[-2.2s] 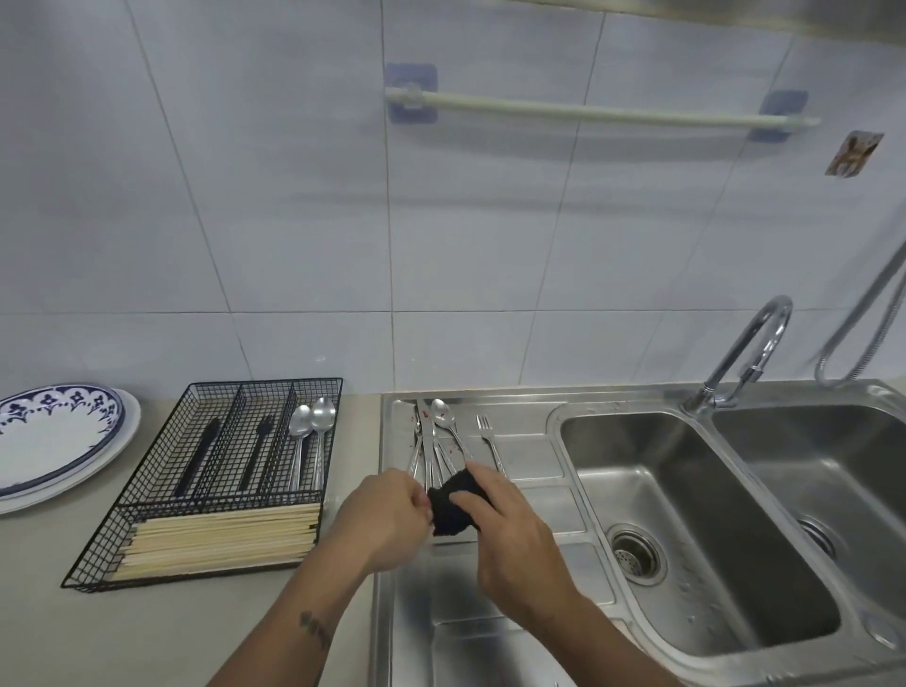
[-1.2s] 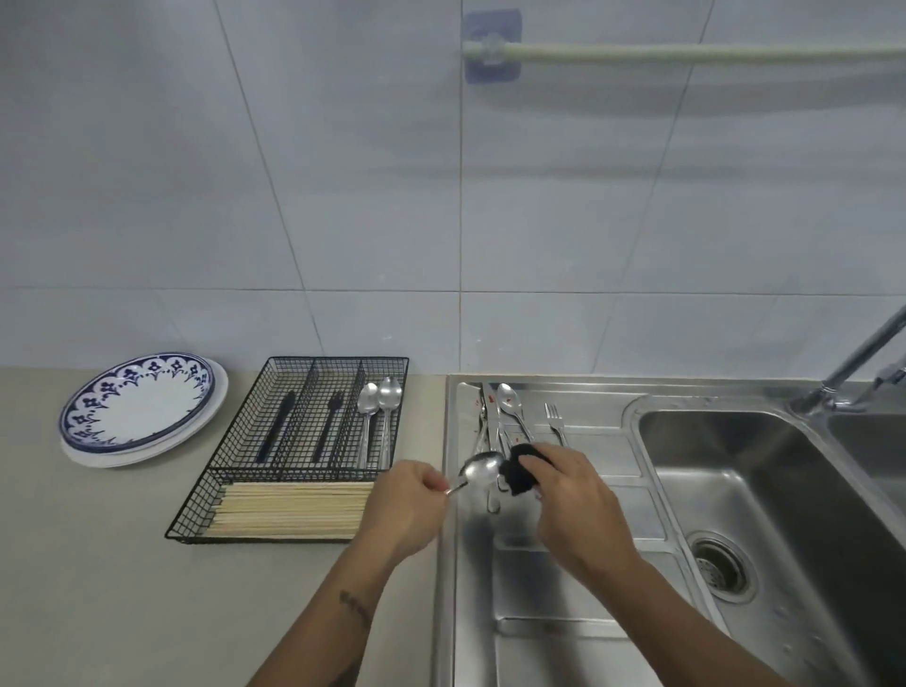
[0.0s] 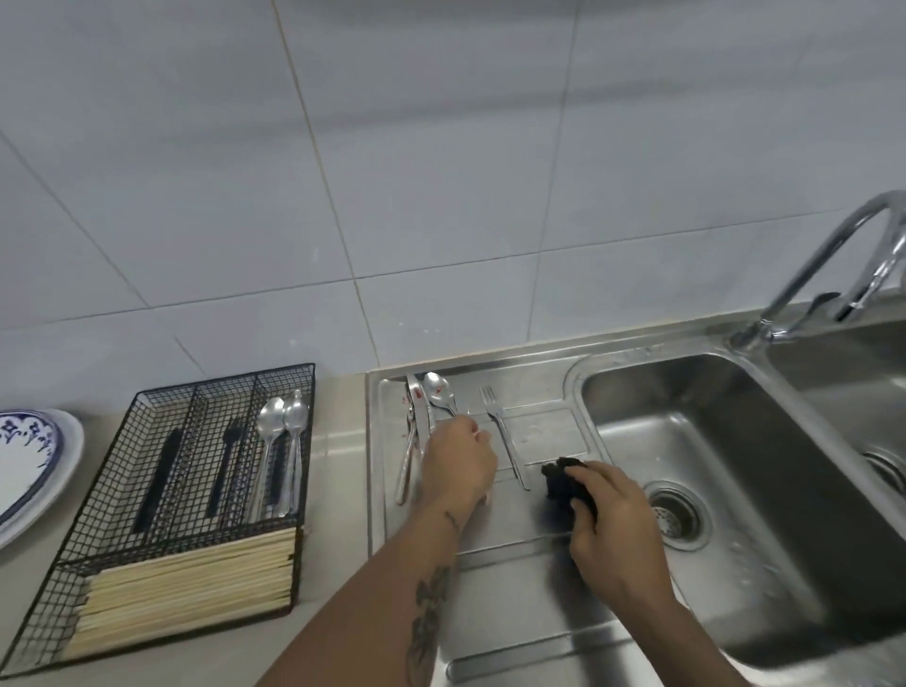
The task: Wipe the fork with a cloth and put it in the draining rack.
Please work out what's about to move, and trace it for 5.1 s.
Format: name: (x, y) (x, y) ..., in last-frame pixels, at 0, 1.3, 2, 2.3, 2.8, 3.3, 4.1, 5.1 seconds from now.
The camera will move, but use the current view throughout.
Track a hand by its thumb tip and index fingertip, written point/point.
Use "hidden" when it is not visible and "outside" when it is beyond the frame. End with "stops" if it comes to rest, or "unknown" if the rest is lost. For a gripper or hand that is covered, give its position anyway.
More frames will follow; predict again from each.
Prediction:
black cloth: (566, 484) (513, 470) (566, 522) (541, 553) (530, 561) (552, 553) (537, 585) (578, 569)
steel spoon: (450, 409) (470, 487) (478, 622) (478, 635) (490, 631) (487, 650) (529, 666) (495, 662)
left hand: (481, 428)/(479, 432) (452, 498)/(466, 480) (478, 567)/(474, 555) (479, 573)/(475, 560) (474, 577)/(480, 580) (507, 600)/(508, 604) (511, 613)/(512, 661) (501, 568)/(508, 602)
right hand: (579, 512)/(568, 475) (530, 497)/(508, 464) (608, 578)/(572, 522) (594, 621)/(547, 565) (576, 616)/(531, 563) (593, 620)/(554, 563) (606, 650)/(542, 569) (603, 627)/(572, 559)

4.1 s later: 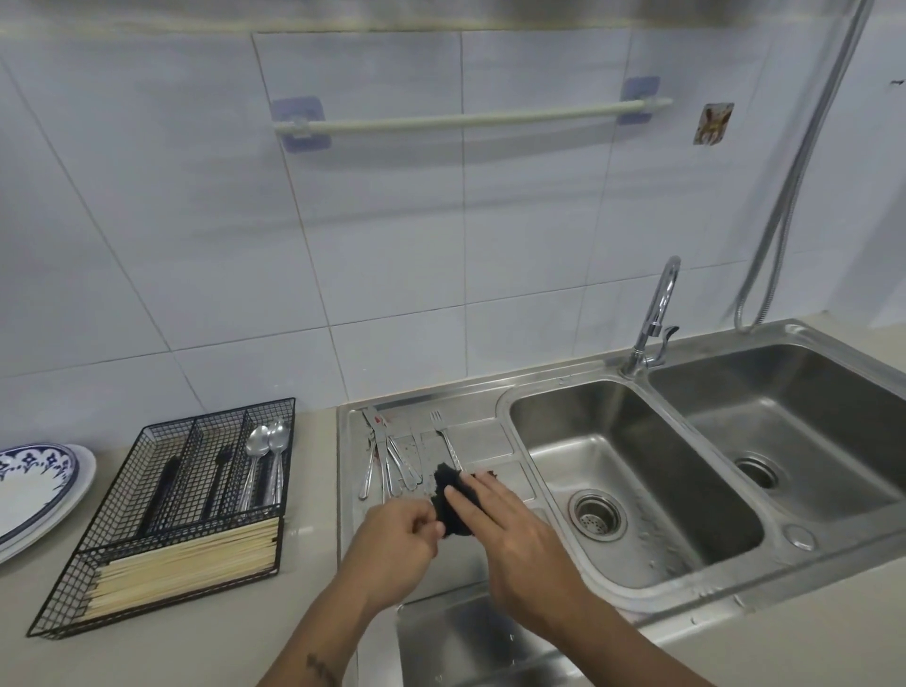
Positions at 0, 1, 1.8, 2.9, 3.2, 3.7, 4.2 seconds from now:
black cloth: (452, 500) (481, 492) (455, 493) (466, 486) (441, 487) (371, 474) (398, 468)
steel spoon: (437, 524) (415, 527) (425, 481) (415, 481) (395, 488) (347, 477) (332, 480)
left hand: (436, 523)/(435, 548) (429, 495)/(433, 513) (412, 479)/(409, 472) (389, 476)/(385, 469) (365, 484)/(363, 478) (329, 475)/(328, 469) (297, 472)/(296, 470)
right hand: (501, 545)/(453, 483) (500, 532)/(476, 483) (482, 536)/(457, 481) (489, 554)/(463, 480) (472, 555)/(436, 486) (401, 532)/(359, 463) (414, 503)/(389, 462)

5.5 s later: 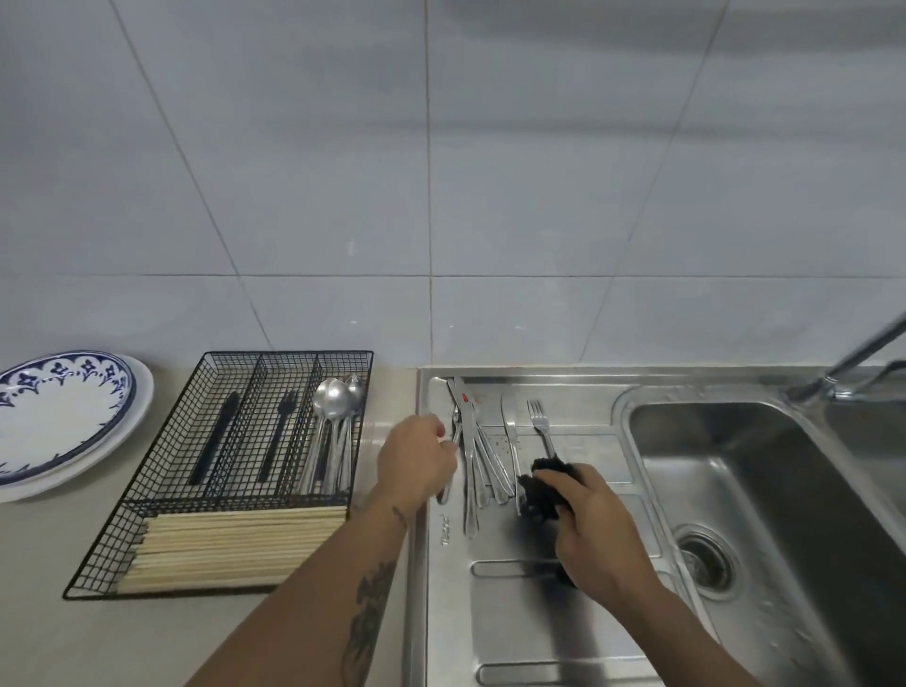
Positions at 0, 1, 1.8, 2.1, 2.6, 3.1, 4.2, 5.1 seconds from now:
black cloth: (544, 492) (555, 543) (524, 490) (542, 505) (583, 537) (654, 505) (686, 508) (605, 495)
steel fork: (453, 450) (437, 487) (465, 522) (500, 550) (554, 566) (633, 541) (618, 505) (514, 503)
left hand: (450, 435)/(444, 427) (427, 488)/(428, 497) (471, 508)/(468, 502) (516, 526)/(510, 533) (537, 555)/(550, 560) (624, 532)/(636, 552) (599, 496)/(602, 492) (493, 495)/(497, 491)
right hand: (562, 505)/(536, 470) (571, 559)/(539, 520) (546, 540)/(517, 474) (585, 586)/(544, 507) (630, 603)/(590, 529) (708, 576)/(665, 501) (713, 546)/(679, 476) (635, 543)/(602, 471)

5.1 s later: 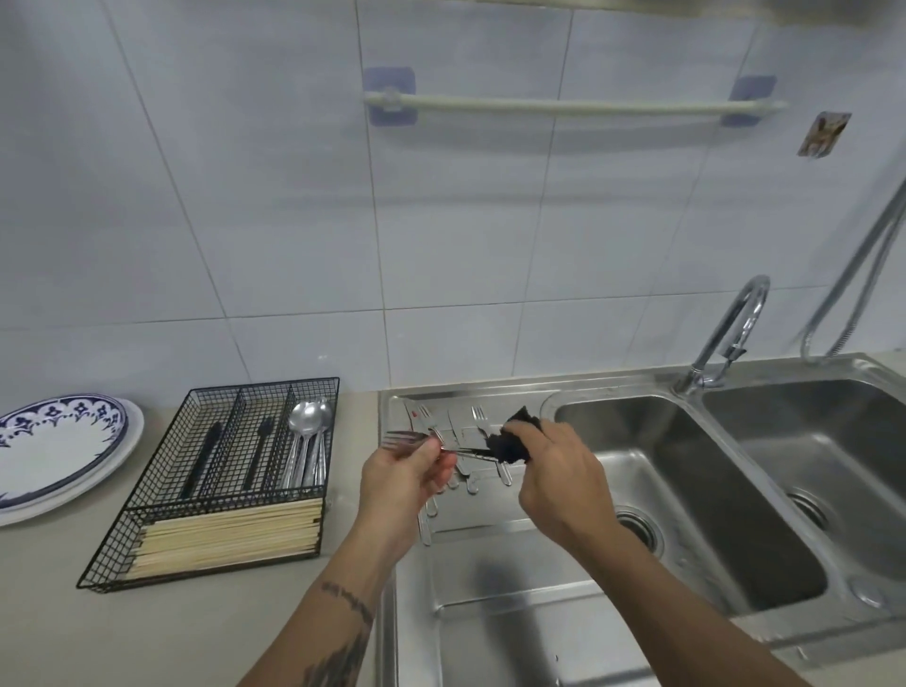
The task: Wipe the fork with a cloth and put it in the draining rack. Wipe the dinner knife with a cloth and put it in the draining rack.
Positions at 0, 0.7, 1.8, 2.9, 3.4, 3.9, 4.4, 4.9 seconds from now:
black cloth: (512, 438) (450, 450) (432, 468) (470, 471) (509, 501) (509, 488) (481, 457) (545, 456)
steel fork: (450, 450) (429, 442) (325, 471) (268, 447) stops
steel fork: (422, 517) (422, 517) (422, 517) (422, 517) (406, 494) (378, 489) (435, 477) (453, 481)
left hand: (435, 447)/(437, 444) (425, 439)/(429, 428) (303, 439)/(310, 440) (319, 423)/(326, 413) (413, 489)/(401, 477) (380, 480)/(378, 480) (462, 472)/(456, 469) (448, 479)/(467, 475)
right hand: (535, 467)/(509, 421) (469, 480)/(456, 431) (460, 502)/(436, 458) (490, 486)/(470, 453) (526, 514)/(503, 479) (523, 499)/(495, 466) (509, 498)/(485, 451) (581, 488)/(554, 440)

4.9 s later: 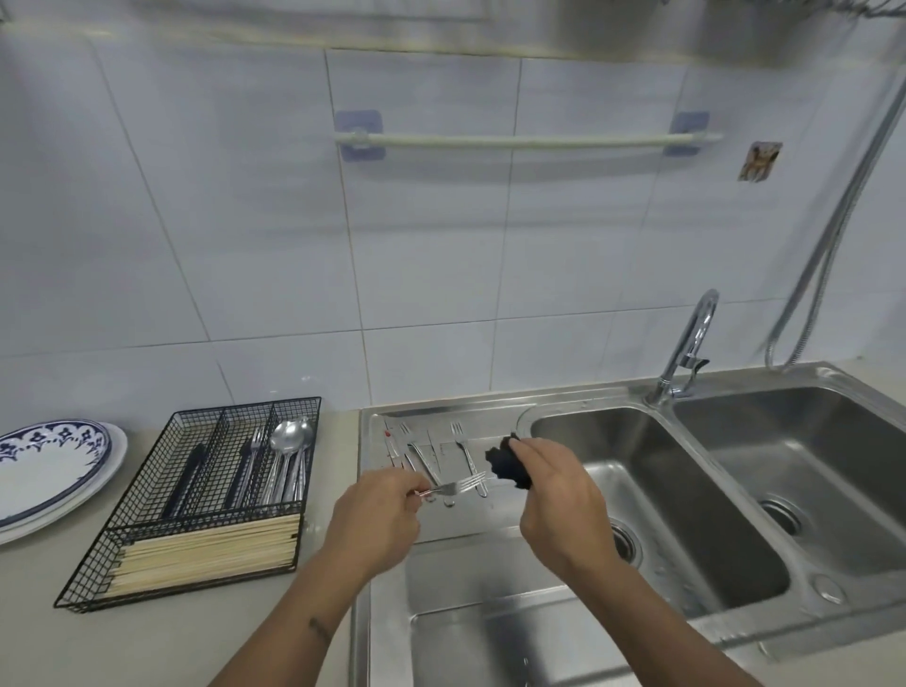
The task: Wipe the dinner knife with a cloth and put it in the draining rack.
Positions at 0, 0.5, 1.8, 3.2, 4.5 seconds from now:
black cloth: (507, 462) (474, 491) (466, 490) (465, 487) (418, 472)
steel fork: (428, 493) (442, 507) (428, 484) (401, 479) (238, 466)
left hand: (416, 487)/(435, 483) (437, 505)/(449, 523) (415, 477)/(421, 466) (379, 461)/(397, 477) (245, 453)/(242, 448)
right hand: (540, 491)/(515, 446) (514, 520)/(483, 477) (500, 530)/(476, 477) (487, 532)/(466, 482) (437, 503)/(422, 465)

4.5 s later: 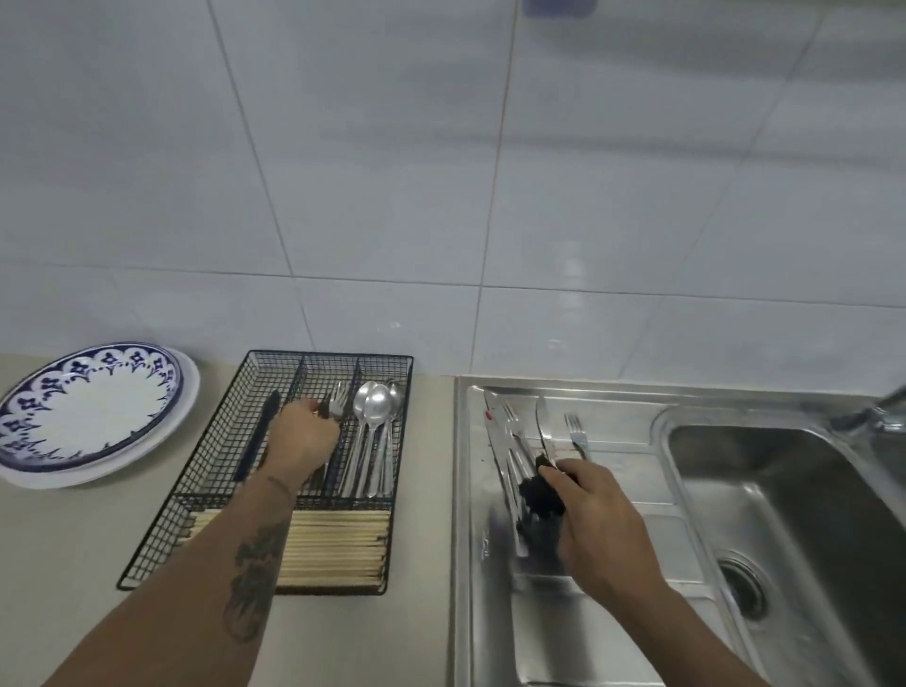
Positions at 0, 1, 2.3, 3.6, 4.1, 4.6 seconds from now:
black cloth: (541, 493) (622, 541) (655, 529) (666, 553) (685, 566) (699, 582)
steel fork: (582, 448) (582, 460) (595, 535) (612, 565) (581, 548) (608, 555)
left hand: (327, 423)/(323, 412) (598, 463)/(589, 476) (632, 544)/(630, 550) (624, 576)/(640, 597) (578, 538)/(596, 534) (608, 541)/(609, 537)
right hand: (563, 542)/(546, 485) (614, 600)/(612, 533) (693, 626)/(665, 543) (716, 631)/(680, 552) (720, 639)/(694, 555) (747, 634)/(710, 557)

